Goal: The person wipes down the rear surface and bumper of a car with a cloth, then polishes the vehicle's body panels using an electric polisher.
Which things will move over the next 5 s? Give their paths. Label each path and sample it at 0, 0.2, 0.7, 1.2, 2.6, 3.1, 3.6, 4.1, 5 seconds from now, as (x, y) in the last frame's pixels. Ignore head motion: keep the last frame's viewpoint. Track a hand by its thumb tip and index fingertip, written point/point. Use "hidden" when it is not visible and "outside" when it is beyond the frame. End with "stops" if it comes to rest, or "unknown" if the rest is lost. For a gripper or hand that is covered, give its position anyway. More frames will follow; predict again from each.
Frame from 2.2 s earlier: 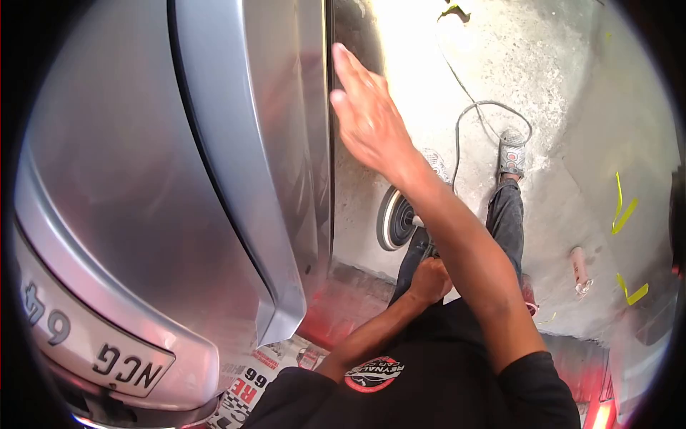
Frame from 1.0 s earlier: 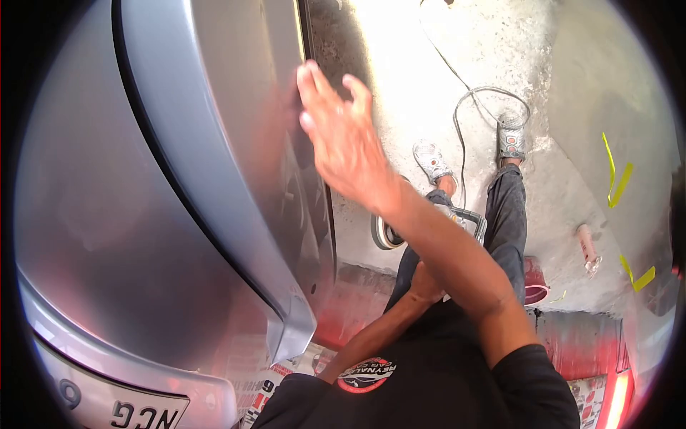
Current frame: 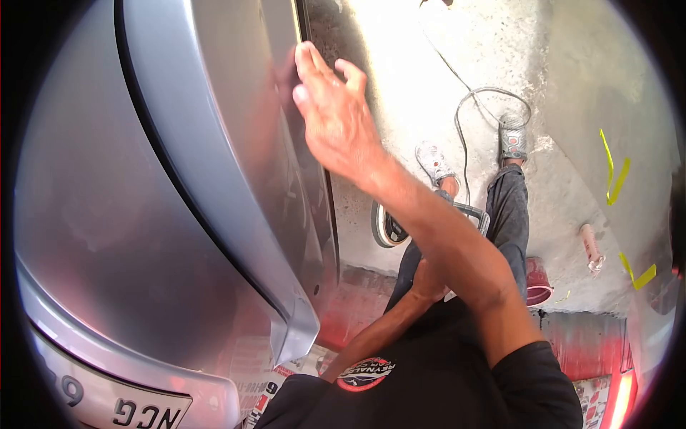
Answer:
yellow electric polisher with grey foam pad: (454, 212) (439, 214) (455, 197) (494, 224) (473, 110) (476, 143) (479, 114) (503, 121) (514, 114)
left hand: (459, 276)/(456, 248) (462, 275)/(455, 245) (461, 265)/(458, 243) (480, 245)/(466, 243) (492, 76)/(488, 68) (487, 201)/(490, 187) (436, 280)/(423, 259) (440, 279)/(430, 259) (435, 279)/(429, 262)
right hand: (298, 91)/(302, 45) (305, 131)/(304, 82) (308, 114)/(300, 73) (501, 187)/(503, 160) (481, 171)/(489, 154) (479, 185)/(479, 173) (512, 155)/(520, 141) (516, 189)/(523, 177) (562, 288)/(567, 287)

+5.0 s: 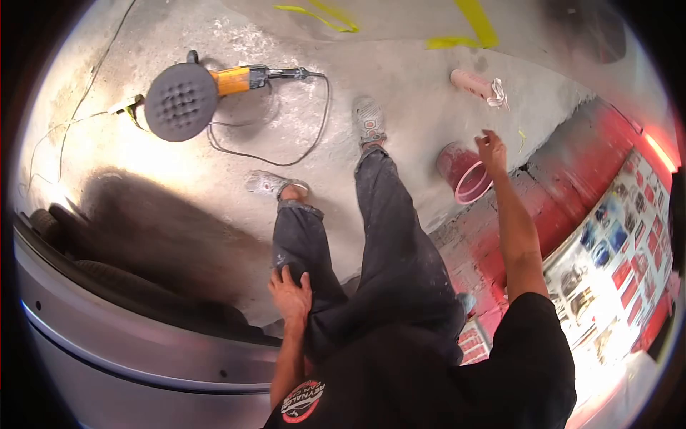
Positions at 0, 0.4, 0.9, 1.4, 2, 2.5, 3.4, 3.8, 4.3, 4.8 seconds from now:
small white cloth: (497, 93) (497, 93) (503, 98) (489, 139) (240, 333) (143, 308) (108, 305) (102, 303) (108, 307) (102, 309)
left hand: (304, 275)/(284, 266) (336, 262)/(314, 255) (340, 257)/(318, 250) (346, 247)/(330, 235) (216, 328)/(215, 321) (226, 297)/(216, 290) (246, 290)/(228, 274) (247, 290)/(234, 274) (249, 288)/(232, 273) (246, 288)/(227, 271)
right hand: (476, 136)/(483, 129) (492, 95)/(511, 91) (512, 104)/(512, 102) (501, 151)/(500, 144) (236, 326)/(217, 269) (131, 307)/(128, 292) (108, 307)/(101, 303) (101, 303)/(97, 301) (111, 307)/(103, 304) (105, 308)/(94, 306)

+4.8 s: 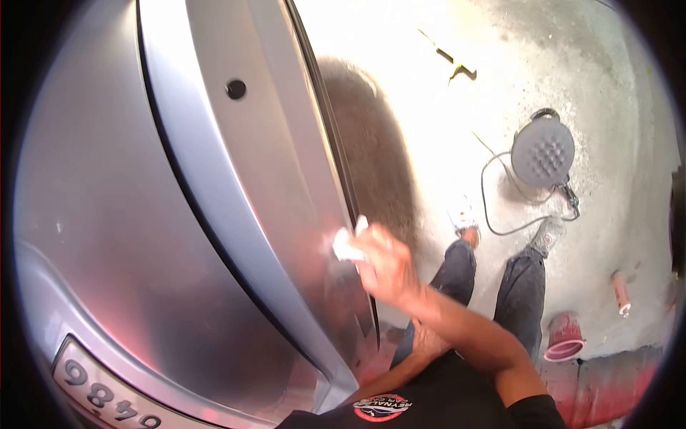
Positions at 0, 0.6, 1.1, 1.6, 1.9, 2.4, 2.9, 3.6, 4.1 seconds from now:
small white cloth: (345, 245) (412, 300) (434, 298) (492, 324) (479, 331) (366, 352) (358, 348) (370, 335) (399, 379)
left hand: (459, 331)/(452, 305) (470, 335)/(460, 309) (478, 339)/(466, 314) (490, 358)/(480, 342) (472, 371)/(457, 354) (446, 370)/(435, 350) (440, 369)/(431, 350) (436, 369)/(425, 349) (459, 388)/(445, 374)
right hand: (360, 254)/(346, 237) (407, 292)/(407, 280) (434, 286)/(429, 275) (494, 316)/(491, 302) (485, 324)/(480, 308) (368, 357)/(366, 353) (361, 346)/(359, 344) (369, 332)/(368, 330) (388, 375)/(385, 363)

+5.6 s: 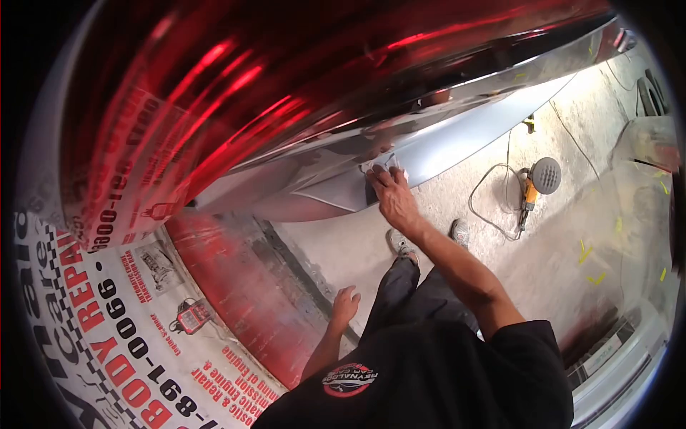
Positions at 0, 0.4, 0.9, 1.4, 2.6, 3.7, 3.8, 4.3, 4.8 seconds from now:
small white cloth: (381, 167) (360, 171) (315, 191) (376, 170) (349, 249) (288, 159) (342, 160) (559, 70) (533, 48)
left hand: (358, 297)/(353, 288) (355, 299)/(350, 290) (354, 294)/(349, 285) (353, 292)/(351, 285) (361, 304)/(359, 299) (335, 285)/(335, 281) (335, 284)/(335, 277) (334, 292)/(332, 285) (385, 279)/(382, 269)
right hand: (383, 194)/(369, 175) (366, 199)/(351, 180) (325, 204)/(310, 191) (385, 189)/(370, 173) (353, 245)/(347, 230) (331, 175)/(269, 168) (364, 177)/(331, 161) (562, 67)/(574, 49) (532, 71)/(537, 55)

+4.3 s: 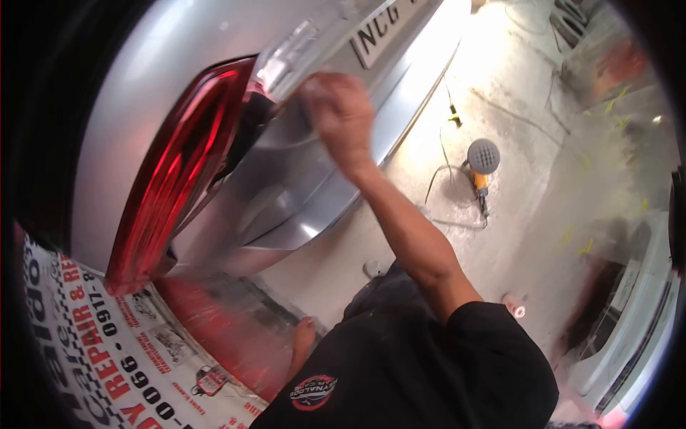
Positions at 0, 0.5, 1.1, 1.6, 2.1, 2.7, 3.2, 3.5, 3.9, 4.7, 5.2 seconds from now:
small white cloth: (311, 99) (284, 103) hidden hidden (421, 83) outside outside outside outside outside hidden
left hand: (312, 323)/(310, 318) (342, 297)/(339, 291) (334, 308)/(331, 301) (334, 303)/(332, 298) (335, 306)/(331, 302) (376, 6)/outside outside outside (372, 1)/outside (390, 8)/outside outside
right hand: (313, 95)/(316, 75) (299, 112)/(294, 102) (334, 51)/(338, 44) (263, 173)/(249, 157) (432, 68)/(428, 67) outside outside outside outside outside unknown

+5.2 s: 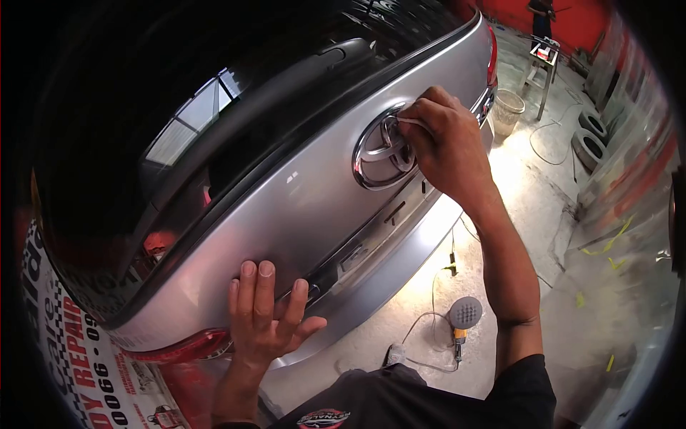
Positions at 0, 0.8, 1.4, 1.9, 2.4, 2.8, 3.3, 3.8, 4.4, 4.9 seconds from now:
small white cloth: (408, 122) (338, 114) (284, 150) (238, 188) (156, 274) (138, 308) (152, 340) hidden hidden (200, 412)
left hand: (323, 325)/(297, 280) (316, 329)/(294, 283) (312, 332)/(292, 286) (313, 328)/(291, 294) (317, 425)/(303, 417) outside/(260, 422) (191, 411)/(187, 404) (189, 408)/(179, 401) (188, 411)/(182, 407) (201, 420)/(189, 402)
right hand: (408, 128)/(405, 118) (344, 135)/(335, 124) (390, 90)/(387, 84) (261, 209)/(244, 205) (175, 289)/(161, 290) (161, 334)/(151, 329) (171, 358)/(159, 354) (143, 345)/(123, 342) (106, 340)/(102, 338) (200, 409)/(194, 405)

